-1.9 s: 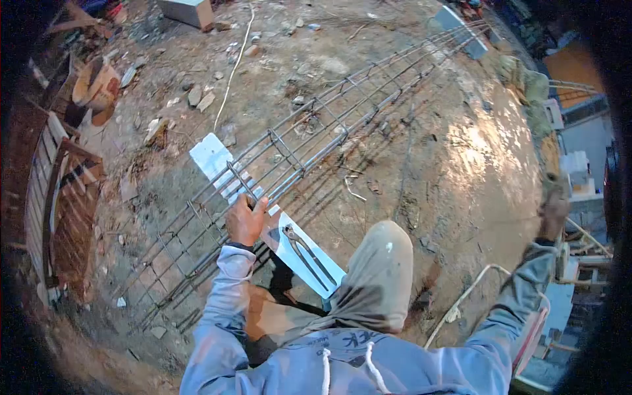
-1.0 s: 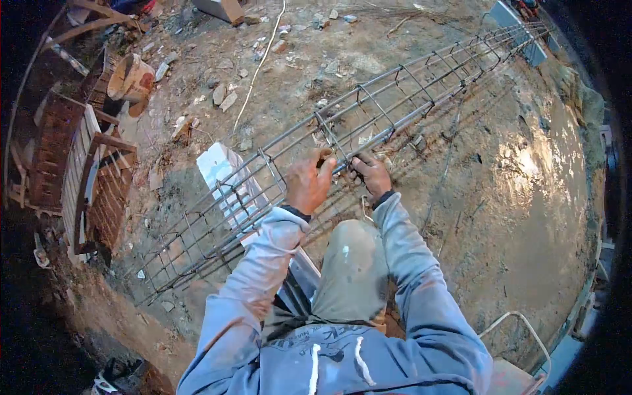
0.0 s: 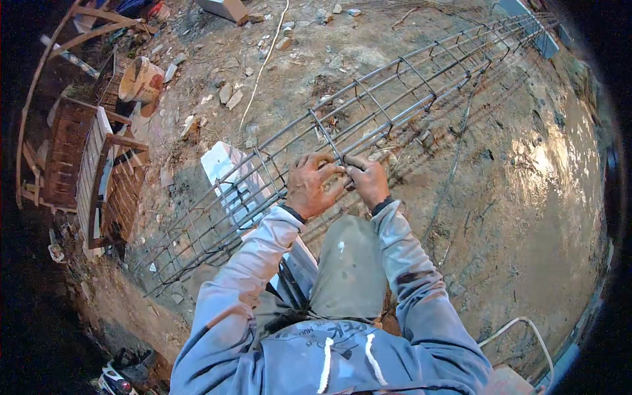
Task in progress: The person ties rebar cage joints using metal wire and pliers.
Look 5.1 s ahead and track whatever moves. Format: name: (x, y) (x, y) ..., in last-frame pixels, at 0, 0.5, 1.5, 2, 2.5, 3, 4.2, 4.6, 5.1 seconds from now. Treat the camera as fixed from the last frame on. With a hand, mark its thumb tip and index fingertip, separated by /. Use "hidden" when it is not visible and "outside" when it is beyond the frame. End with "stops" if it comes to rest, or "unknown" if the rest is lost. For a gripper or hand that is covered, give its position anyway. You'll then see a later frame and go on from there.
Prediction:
long steel tying pliers: (288, 281) (288, 281) (288, 281) (288, 281) (288, 281) (288, 281) (370, 191) (371, 186) (384, 203)
thin metal tie wire: (346, 170) (342, 169) (341, 176) (353, 184) (349, 189) (348, 253) (353, 241) (351, 241) (371, 218)
left hand: (341, 181)/(340, 170) (336, 165)/(324, 166) (337, 180)/(342, 162) (340, 177)/(337, 163) (341, 161)/(354, 163) (343, 163)/(345, 176) (343, 180)/(351, 185) (343, 180)/(353, 185) (366, 156)/(373, 161)
right hand: (351, 168)/(345, 159) (349, 176)/(347, 161) (344, 180)/(349, 179) (361, 178)/(367, 179) (382, 326)/(383, 310) (293, 298)/(301, 284) (390, 220)/(384, 189) (395, 211)/(390, 183) (410, 205)/(418, 202)

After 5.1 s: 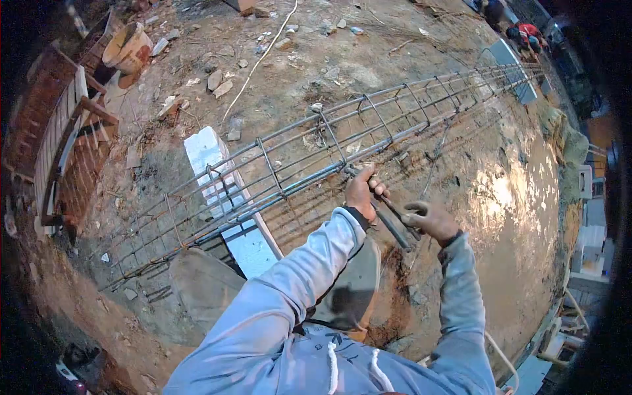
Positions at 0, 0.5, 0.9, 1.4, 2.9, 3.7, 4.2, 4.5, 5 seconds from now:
long steel tying pliers: (383, 209) (382, 201) (369, 145) (381, 136) (393, 160) (386, 164) (401, 182) (398, 187) (396, 196)
thin metal tie wire: (369, 222) hidden hidden hidden hidden (390, 309) (390, 309) (472, 221) (492, 207)
left hand: (370, 165)/(376, 171) (367, 162)/(375, 173) (385, 187)/(357, 156) (387, 147)/(376, 129) (390, 162)/(389, 146) (402, 164)/(398, 151) (395, 184)/(396, 176) (396, 193)/(395, 187) (390, 201)/(391, 192)
right hand: (406, 213)/(409, 211) (388, 223)/(402, 203) (404, 152)/(417, 145) (397, 119)/(387, 103) (410, 192)/(427, 186) (418, 167)/(424, 162) (438, 201)/(439, 178) (485, 224)/(481, 219) (494, 209)/(493, 211)

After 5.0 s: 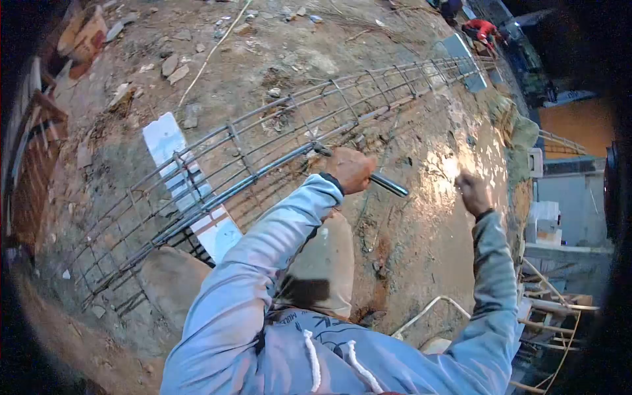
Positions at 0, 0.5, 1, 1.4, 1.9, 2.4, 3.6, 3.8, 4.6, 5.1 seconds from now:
long steel tying pliers: (367, 174) (359, 184) (350, 193) (303, 213) (211, 251) (197, 176) (251, 153) stops
thin metal tie wire: (459, 179) (417, 192) (339, 213) (249, 234) (162, 284) (171, 316) (204, 235) (201, 221) (196, 227) (191, 238)
left hand: (363, 178)/(364, 170) (372, 175)/(365, 168) (338, 188)/(326, 161) (287, 219)/(292, 211) (174, 252)/(189, 244) (197, 288)/(215, 289) (198, 193)/(191, 192) (195, 188)/(186, 180) (192, 195)/(194, 204) (190, 227)/(199, 223)
right hand: (455, 182)/(454, 185) (386, 163)/(382, 138) (356, 221)/(356, 224) (306, 262)/(307, 241) (216, 290)/(217, 276) (190, 216)/(172, 208) (225, 222)/(220, 213) (213, 207)/(207, 201) (210, 217)/(209, 208) (203, 216)/(206, 214)

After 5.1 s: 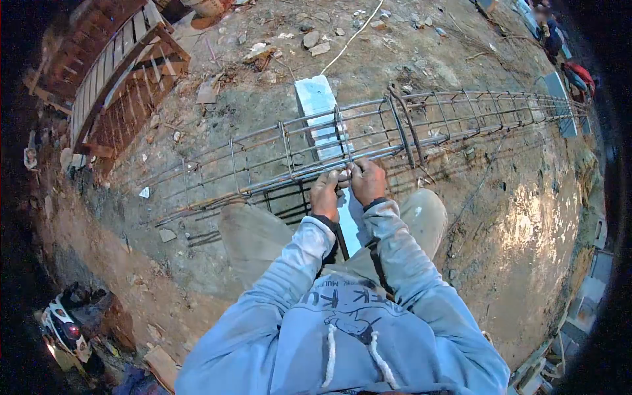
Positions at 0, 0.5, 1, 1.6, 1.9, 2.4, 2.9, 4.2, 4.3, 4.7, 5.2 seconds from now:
long steel tying pliers: (406, 126) (406, 126) (406, 126) (406, 126) (403, 120) (424, 128) (382, 185) (383, 194) (386, 194) (375, 202) (377, 196)
thin metal tie wire: (348, 175) (347, 168) (352, 178) (352, 184) (353, 205) (349, 221) (355, 219) hidden hidden hidden hidden
left hand: (334, 172)/(341, 172) (350, 175)/(349, 168) (338, 150)/(343, 156) (348, 158)/(353, 177) (348, 162)/(358, 170) (345, 165)/(352, 180) (349, 178)/(356, 179) (372, 168)/(389, 176) (375, 168)/(391, 179) (366, 178)/(379, 185) (378, 169)/(380, 190)
right hand: (352, 165)/(354, 165) (350, 162)/(356, 167) (357, 181)/(362, 182) (353, 186)/(352, 188) (405, 138)/(417, 130) (416, 154)/(424, 160) (402, 216)/(389, 186) (384, 234)/(392, 231) (397, 229)/(410, 212) (378, 228)/(384, 236) (385, 234)/(397, 225)

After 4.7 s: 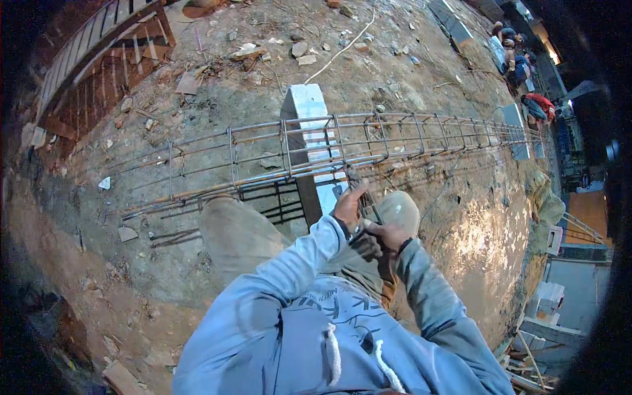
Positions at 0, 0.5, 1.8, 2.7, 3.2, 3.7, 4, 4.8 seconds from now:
long steel tying pliers: (364, 202) (366, 197) (368, 207) (332, 203) (364, 145) stops
thin metal tie wire: hidden hidden hidden (316, 198) (285, 191) (301, 192) (302, 172) (288, 189)
left hand: (362, 178)/(372, 186) (371, 172)/(370, 191) (367, 178)/(376, 186) (320, 183)/(325, 187) (278, 179)/(284, 185) (298, 183)/(292, 179) (307, 152)/(296, 149) (278, 183)/(286, 185)
right hand: (366, 225)/(370, 234) (376, 229)/(385, 222) (369, 228)/(366, 224) (323, 217)/(319, 210) (334, 160)/(345, 149) (305, 201)/(307, 203) (300, 179)/(298, 177) (293, 177)/(288, 185)

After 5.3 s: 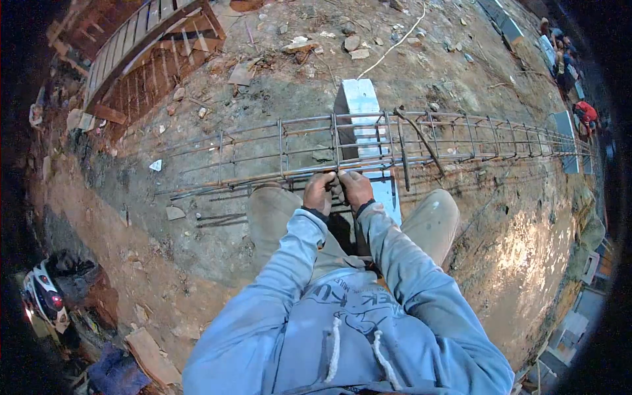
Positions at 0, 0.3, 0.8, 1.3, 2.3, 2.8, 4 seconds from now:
long steel tying pliers: (414, 145) (414, 145) (414, 145) (414, 145) (359, 200) (354, 202) (377, 189)
thin metal tie wire: (337, 178) (336, 178) (339, 169) (345, 210) (334, 222) (337, 228) hidden
left hand: (329, 171)/(335, 174) (325, 161)/(333, 165) (332, 164)/(337, 172) (333, 173)/(343, 178) (333, 183)/(332, 192) (333, 183)/(333, 189) (363, 165)/(378, 173)
right hand: (341, 171)/(338, 181) (343, 178)/(343, 180) (347, 164)/(351, 161) (391, 163)/(398, 151) (355, 215)/(355, 203) (349, 214)/(348, 205) (379, 213)/(388, 209)

